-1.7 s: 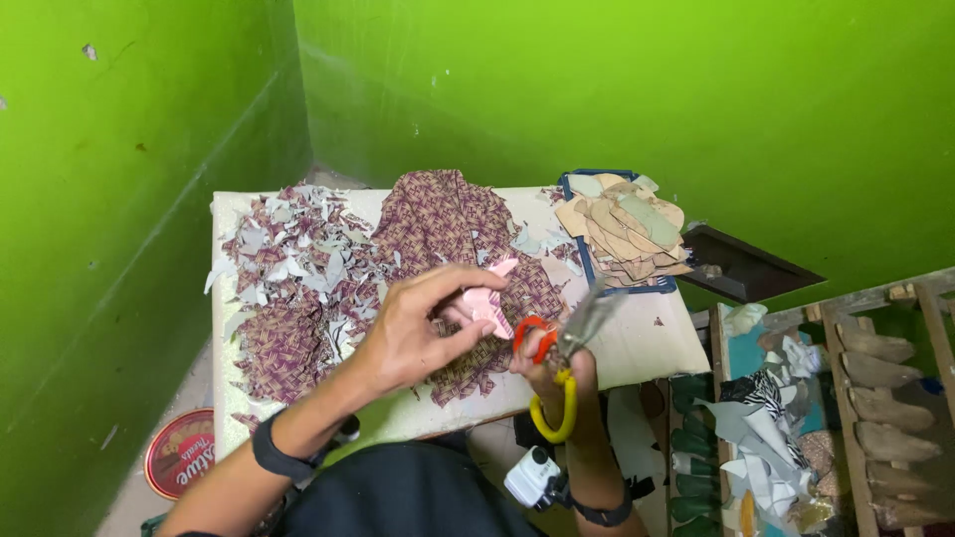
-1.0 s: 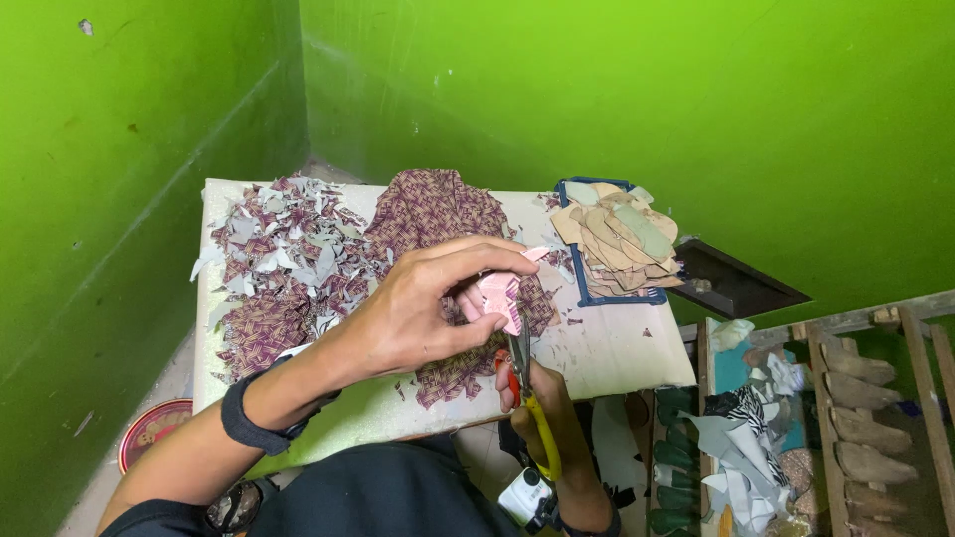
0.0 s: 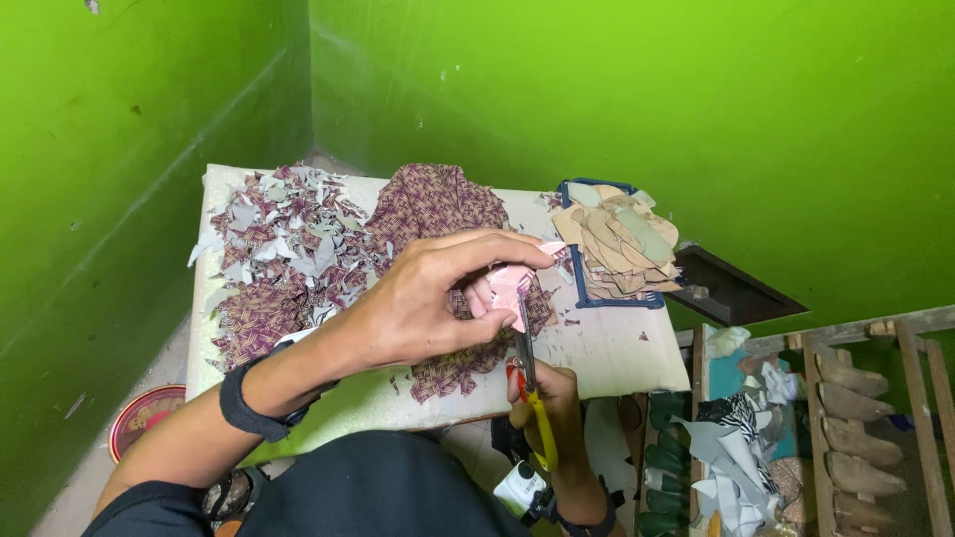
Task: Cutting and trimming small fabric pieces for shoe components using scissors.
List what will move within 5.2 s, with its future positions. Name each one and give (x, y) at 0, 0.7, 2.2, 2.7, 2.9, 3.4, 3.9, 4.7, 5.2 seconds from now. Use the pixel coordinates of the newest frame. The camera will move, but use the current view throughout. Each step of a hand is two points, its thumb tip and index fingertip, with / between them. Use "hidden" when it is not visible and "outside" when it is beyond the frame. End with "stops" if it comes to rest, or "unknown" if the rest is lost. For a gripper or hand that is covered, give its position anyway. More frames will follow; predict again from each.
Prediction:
scissors with red and yellow handles: (530, 379) (525, 380) (538, 390) (537, 379) (536, 377) (532, 376) (527, 371) (512, 318) (498, 307)
small pink pattern template: (510, 285) (509, 300) (449, 341) (445, 344) (449, 345) (446, 349) (448, 345) (428, 287) (454, 308)
small purple patterned fabric piece: (524, 288) (532, 306) (456, 356) (454, 356) (456, 358) (451, 361) (452, 363) hidden hidden
left hand: (506, 319)/(540, 256) (504, 335)/(543, 277) (405, 373)/(495, 349) (411, 374)/(496, 349) (415, 374)/(498, 349) (416, 377)/(497, 360) (418, 367)/(499, 350) (428, 311)/(452, 250) (457, 337)/(460, 276)
right hand: (508, 397)/(520, 398) (498, 386)/(512, 392) (564, 432)/(531, 405) (547, 404)/(549, 399) (544, 406)/(544, 398) (532, 399)/(540, 395) (542, 408)/(531, 391) (479, 339)/(495, 335) (461, 320)/(481, 313)

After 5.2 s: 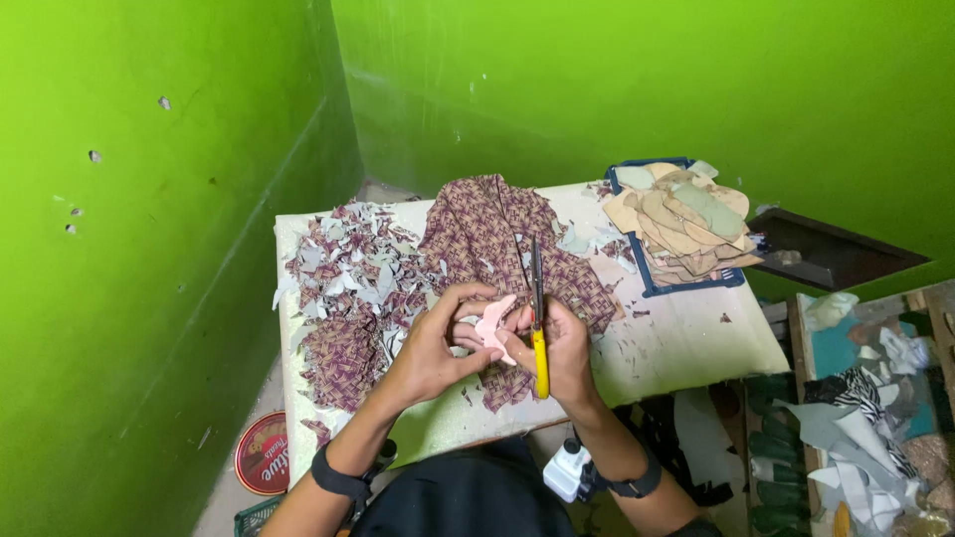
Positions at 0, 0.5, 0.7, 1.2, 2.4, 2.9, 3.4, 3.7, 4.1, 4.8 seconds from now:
scissors with red and yellow handles: (539, 318) (543, 319) (541, 321) (551, 333) (546, 375) (551, 376) (552, 376) (548, 375) (549, 367) (612, 336)
small purple patterned fabric piece: hidden hidden (512, 308) (501, 326) (480, 300) (500, 316) (503, 318) (500, 318) (504, 306) (588, 284)
left hand: (497, 355)/(491, 294) (497, 337)/(497, 320) (499, 330)/(499, 321) (499, 328)/(503, 327) (482, 304)/(481, 304) (498, 326)/(497, 321) (500, 329)/(500, 324) (498, 329)/(497, 325) (506, 314)/(507, 312) (591, 296)/(589, 294)
right hand: (503, 336)/(522, 325) (510, 336)/(528, 327) (511, 333)/(530, 325) (520, 351)/(533, 342) (526, 400)/(558, 394) (528, 395)/(556, 387) (526, 398)/(553, 383) (524, 400)/(555, 390) (526, 383)/(558, 383) (590, 356)/(614, 355)

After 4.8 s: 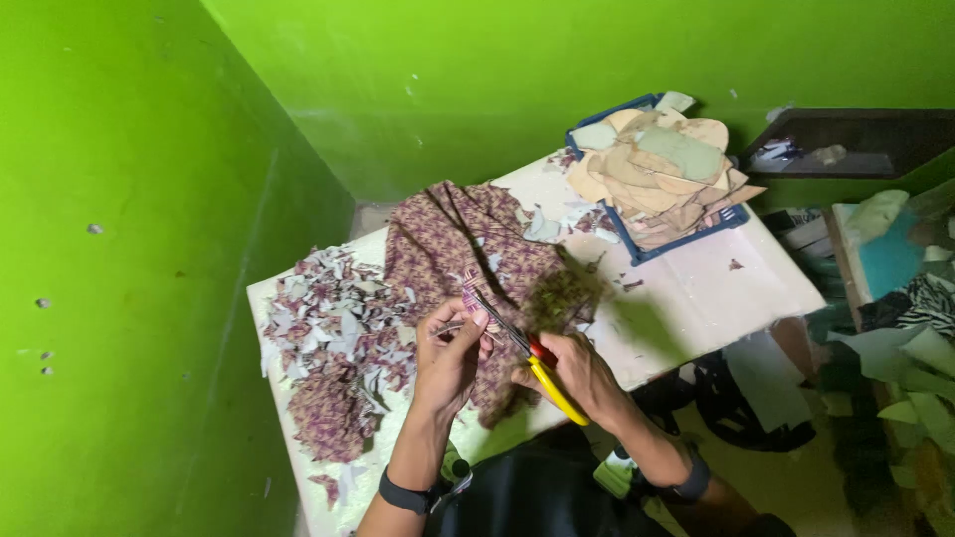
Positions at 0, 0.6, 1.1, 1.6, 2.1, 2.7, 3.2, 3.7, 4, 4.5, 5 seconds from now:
scissors with red and yellow handles: (528, 349) (611, 274) (595, 291) (590, 304) (582, 304) stops
small pink pattern template: hidden hidden hidden hidden hidden hidden hidden hidden hidden (283, 439) (327, 503)
small purple patterned fabric piece: (476, 304) (582, 261) (512, 287) (482, 335) (401, 444) outside (296, 450) (299, 381) (293, 379) hidden hidden
left hand: (481, 316)/(481, 314) (584, 253)/(582, 253) (516, 283)/(513, 290) (487, 332)/(484, 339) (396, 465)/(398, 460) outside (280, 475)/(278, 476) (276, 393)/(274, 395) (263, 399)/(245, 392) (273, 439)/(286, 430) (325, 510)/(323, 493)
right hand: (511, 376)/(549, 363) (598, 293)/(611, 292) (608, 315)/(609, 294) (603, 330)/(612, 321) (432, 447)/(410, 426) (333, 520)/(335, 510) (309, 432)/(311, 426) (311, 362)/(312, 360) (322, 369)/(323, 344) (293, 434)/(292, 432) (456, 446)/(460, 439)

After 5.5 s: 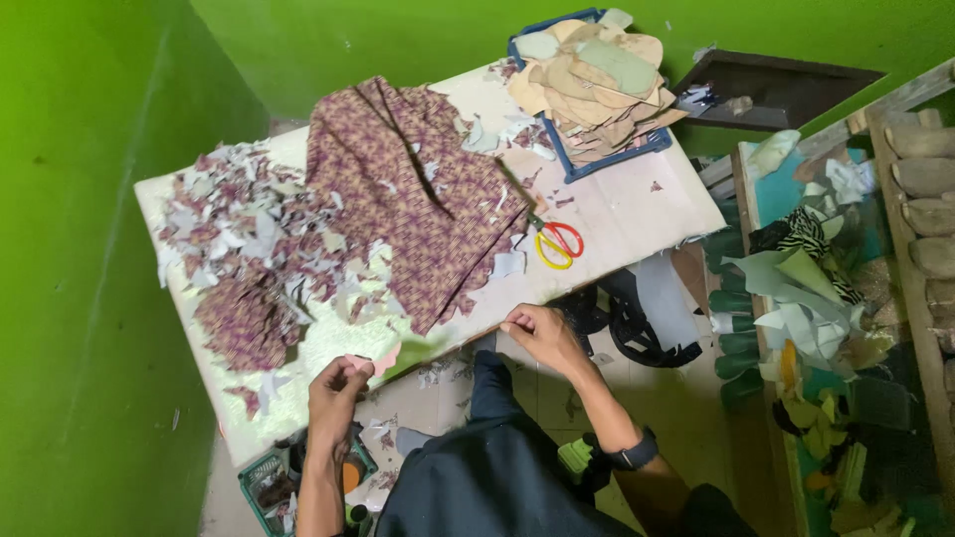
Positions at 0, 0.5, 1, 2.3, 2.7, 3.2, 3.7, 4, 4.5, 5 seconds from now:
scissors with red and yellow handles: (537, 224) (526, 224) (528, 218) (527, 166) (504, 171) (507, 181) (503, 167) (476, 157) (484, 127) (576, 77)
small pink pattern template: (373, 362) (429, 250) (434, 223) (454, 200) (490, 205) (495, 206) (496, 197) (484, 217) (470, 190) (525, 157)
large purple patterned fabric sheet: (410, 194) (410, 194) (410, 194) (410, 194) (410, 194) (410, 194) (401, 165) (395, 149) (391, 143) (419, 169)
left hand: (368, 370)/(365, 365) (426, 255)/(418, 261) (431, 231)/(426, 234) (449, 203)/(440, 208) (481, 203)/(476, 204) (435, 318)/(412, 271) (398, 209)/(390, 211) (402, 156)/(404, 166) (436, 138)/(435, 145) (461, 288)/(451, 242)
right hand: (505, 326)/(511, 323) (541, 261)/(545, 250) (541, 242)/(550, 221) (531, 187)/(533, 161) (506, 202)/(498, 192) (515, 206)/(513, 193) (516, 196)/(504, 181) (500, 199)/(474, 167) (488, 175)/(479, 139) (541, 145)/(554, 77)

